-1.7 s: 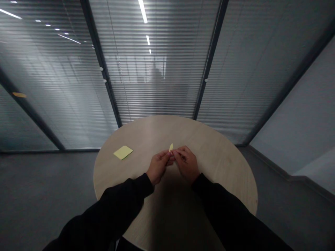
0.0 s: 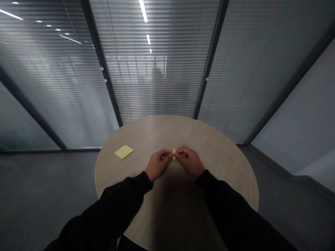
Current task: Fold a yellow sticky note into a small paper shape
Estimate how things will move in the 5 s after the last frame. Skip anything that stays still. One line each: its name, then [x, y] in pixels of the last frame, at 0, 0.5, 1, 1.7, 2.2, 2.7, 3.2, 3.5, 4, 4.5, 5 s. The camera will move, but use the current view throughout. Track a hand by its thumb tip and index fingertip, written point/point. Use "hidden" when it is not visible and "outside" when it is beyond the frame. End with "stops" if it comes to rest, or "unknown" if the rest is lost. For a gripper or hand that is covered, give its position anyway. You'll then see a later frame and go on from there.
left hand: [173, 154]/[173, 155] [172, 154]/[172, 156] [172, 153]/[172, 153] [172, 153]/[170, 151] [171, 153]/[169, 149] [174, 155]/[173, 152] [171, 153]/[169, 153] stops

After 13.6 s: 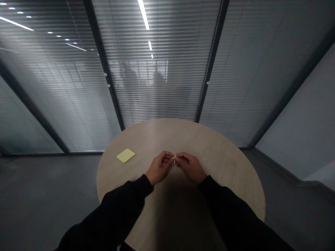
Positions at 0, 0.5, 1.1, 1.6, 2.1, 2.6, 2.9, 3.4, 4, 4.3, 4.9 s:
left hand: [175, 160]/[173, 158] [173, 160]/[171, 155] [175, 161]/[171, 155] [174, 159]/[171, 162] [174, 159]/[170, 162] [173, 158]/[171, 154] [172, 156]/[173, 161] [172, 158]/[172, 160] [171, 162]/[172, 160] [173, 161]/[173, 163] [173, 166]/[174, 167]
right hand: [175, 158]/[174, 160] [174, 160]/[174, 161] [174, 160]/[175, 160] [173, 160]/[173, 160] [172, 161]/[173, 164] [172, 160]/[173, 164] [173, 162]/[175, 166] [174, 160]/[176, 167] [175, 159]/[177, 167] [175, 158]/[175, 157] [175, 161]/[174, 161]

